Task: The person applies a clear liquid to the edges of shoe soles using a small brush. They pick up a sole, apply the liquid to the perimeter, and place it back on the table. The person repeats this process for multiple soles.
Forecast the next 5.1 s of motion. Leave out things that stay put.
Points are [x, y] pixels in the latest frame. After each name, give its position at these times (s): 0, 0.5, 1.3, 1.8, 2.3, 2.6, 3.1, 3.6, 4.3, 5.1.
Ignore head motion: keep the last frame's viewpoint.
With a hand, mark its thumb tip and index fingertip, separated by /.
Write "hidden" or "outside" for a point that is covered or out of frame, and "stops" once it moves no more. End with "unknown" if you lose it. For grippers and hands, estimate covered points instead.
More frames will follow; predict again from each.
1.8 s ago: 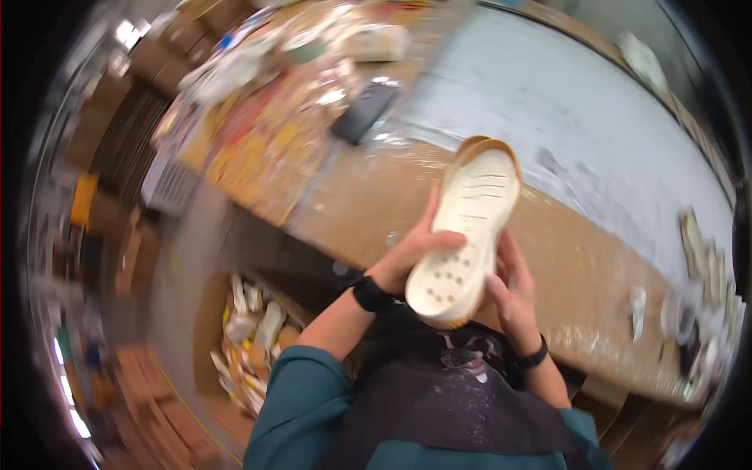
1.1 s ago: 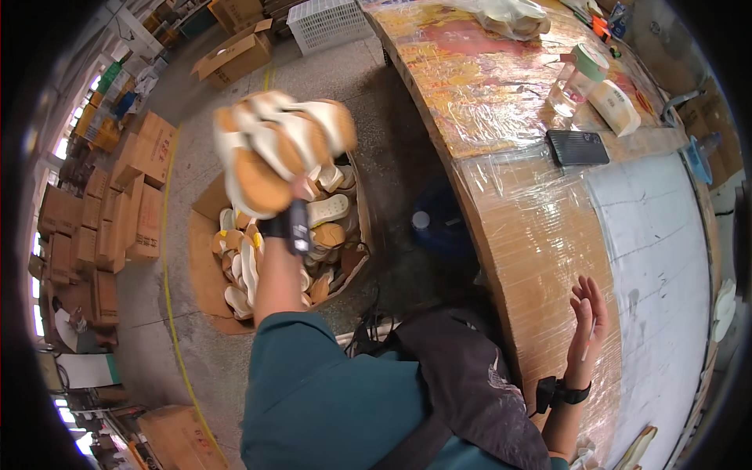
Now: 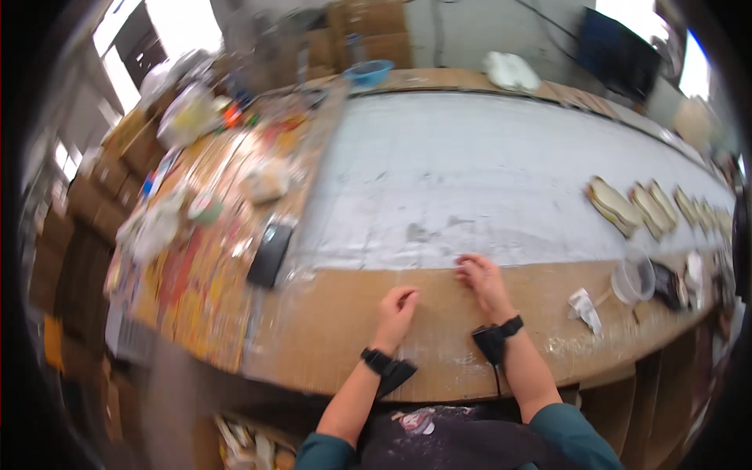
thin pen-like applicator with blue tip: hidden [457, 286] [456, 284] [455, 285] [460, 287] [459, 289] [460, 290] [442, 289] [418, 287] [421, 286]
left hand: [416, 295]/[417, 291] [401, 298]/[403, 296] [410, 299]/[412, 297] [407, 299]/[409, 297] [404, 298]/[406, 296] [404, 299]/[406, 296] [404, 299]/[407, 296] [397, 299]/[399, 295] [365, 292]/[368, 288] [368, 292]/[371, 287]
right hand: [467, 263]/[463, 257] [448, 269]/[443, 264] [450, 265]/[447, 262] [449, 266]/[445, 262] [451, 268]/[447, 263] [451, 269]/[447, 265] [452, 269]/[448, 265] [442, 269]/[439, 265] [406, 268]/[405, 263] [410, 270]/[408, 263]

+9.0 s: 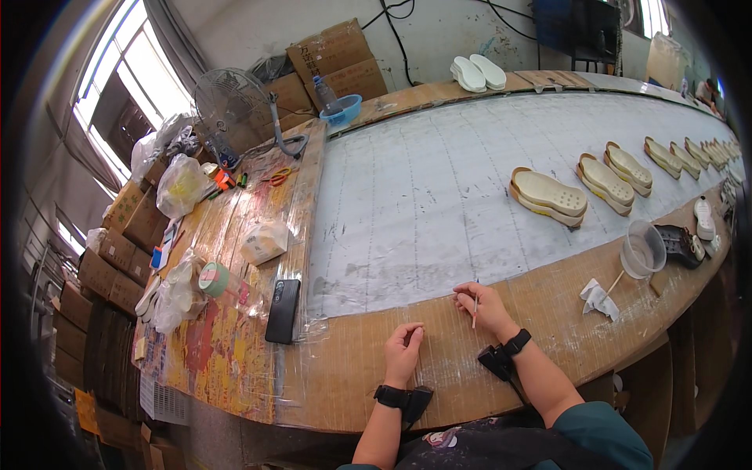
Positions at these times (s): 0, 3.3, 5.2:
thin pen-like applicator with blue tip: hidden [497, 306] [515, 303]

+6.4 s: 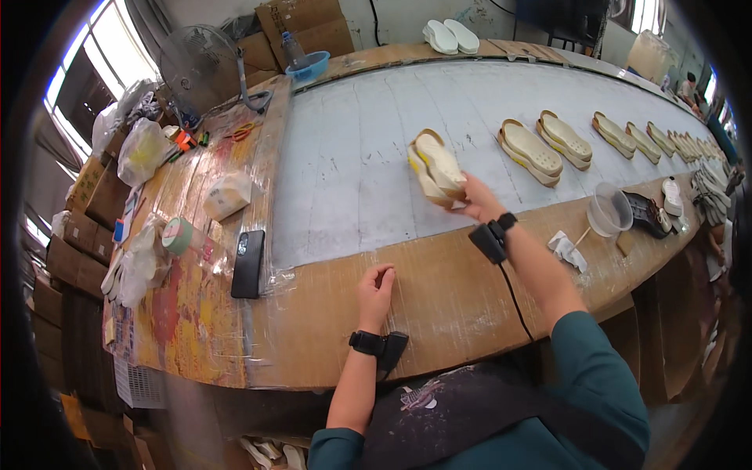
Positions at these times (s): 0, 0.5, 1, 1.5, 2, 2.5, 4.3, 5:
pair of cream and tan shoe soles: [437, 168] [398, 242] [417, 248] [368, 301] [386, 292] [374, 293] [387, 271] [387, 271]
pair of cream and tan shoe soles: [530, 152] [530, 152] [530, 152] [530, 152] [530, 152] [530, 152] [425, 300] [467, 310]
thin pen-like applicator with blue tip: hidden hidden hidden [473, 348] [446, 323] [472, 307] [463, 311] [471, 339]
left hand: [392, 271]/[390, 264] [419, 308]/[373, 266] [437, 338]/[385, 292] [365, 309]/[380, 282] [375, 300]/[377, 280] [360, 308]/[364, 286] [348, 295]/[372, 270] [332, 308]/[363, 276]
right hand: [456, 180]/[454, 171] [441, 283]/[429, 257] [458, 288]/[447, 265] [432, 371]/[439, 311] [418, 334]/[433, 265] [446, 289]/[445, 253] [432, 326]/[433, 261] [435, 354]/[418, 287]

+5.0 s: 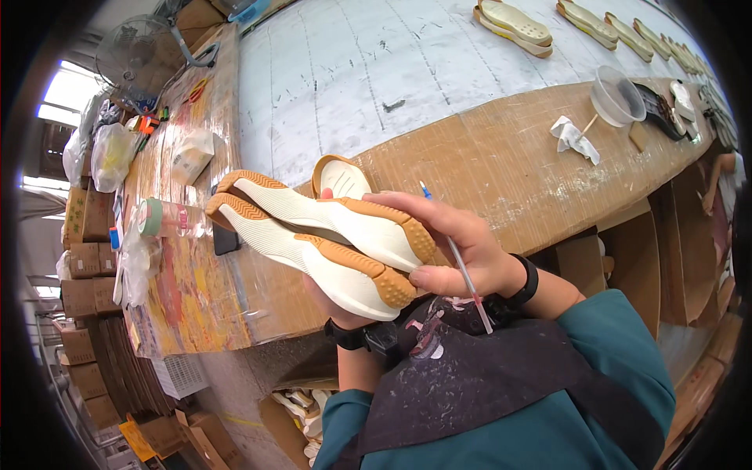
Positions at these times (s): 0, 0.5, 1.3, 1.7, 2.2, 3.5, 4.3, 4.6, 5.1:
pair of cream and tan shoe soles: [343, 182] [343, 182] [343, 182] [343, 182] [343, 182] outside hidden hidden hidden
pair of cream and tan shoe soles: [320, 243] [289, 242] [323, 227] [301, 250] [337, 215] outside hidden hidden hidden
pair of cream and tan shoe soles: [513, 27] [513, 27] [513, 27] [513, 27] [513, 27] [513, 27] [470, 28] [461, 31] [250, 190]
thin pen-like applicator with blue tip: [456, 256] [473, 256] [449, 248] [443, 272] [427, 230] hidden hidden hidden [438, 204]
left hand: [295, 242]/[325, 196] [292, 252]/[318, 205] [306, 243]/[319, 215] [290, 236]/[315, 189] [329, 226]/[327, 208] outside/[200, 464] [350, 230]/[352, 224] [351, 231]/[352, 226] [314, 232]/[323, 197]
right hand: [412, 281]/[377, 197] [434, 274]/[401, 224] [400, 244]/[376, 195] [402, 302]/[366, 236] [393, 222]/[389, 183] [395, 206]/[379, 194] [502, 39]/[513, 41] [482, 41]/[491, 43] [413, 205]/[399, 161]

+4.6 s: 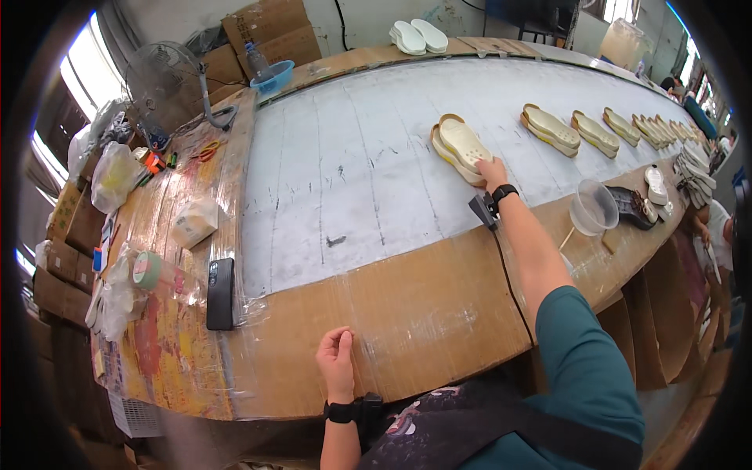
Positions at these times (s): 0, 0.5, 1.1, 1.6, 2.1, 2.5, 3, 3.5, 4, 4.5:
pair of cream and tan shoe soles: [462, 149] [340, 300] [334, 342] [350, 330] [352, 336] [336, 350] [322, 332] [383, 316] [392, 324] [395, 317]
thin pen-like applicator with blue tip: hidden [434, 321] [424, 370] [443, 378] [455, 368] [459, 372] [451, 371] [458, 336] [457, 350] [464, 351]
left hand: [348, 334]/[348, 329] [323, 337]/[330, 304] [309, 345]/[325, 320] [323, 344]/[337, 318] [323, 341]/[343, 314] [311, 360]/[330, 333] [311, 353]/[318, 322] [339, 340]/[349, 304] [359, 359]/[352, 336] [365, 358]/[352, 334]
right hand: [478, 156]/[485, 157] [411, 321]/[403, 282] [385, 400]/[390, 320] [405, 366]/[399, 304] [418, 369]/[420, 309] [421, 379]/[419, 324] [413, 399]/[407, 326] [423, 327]/[396, 312] [425, 349]/[401, 324] [431, 341]/[413, 311]

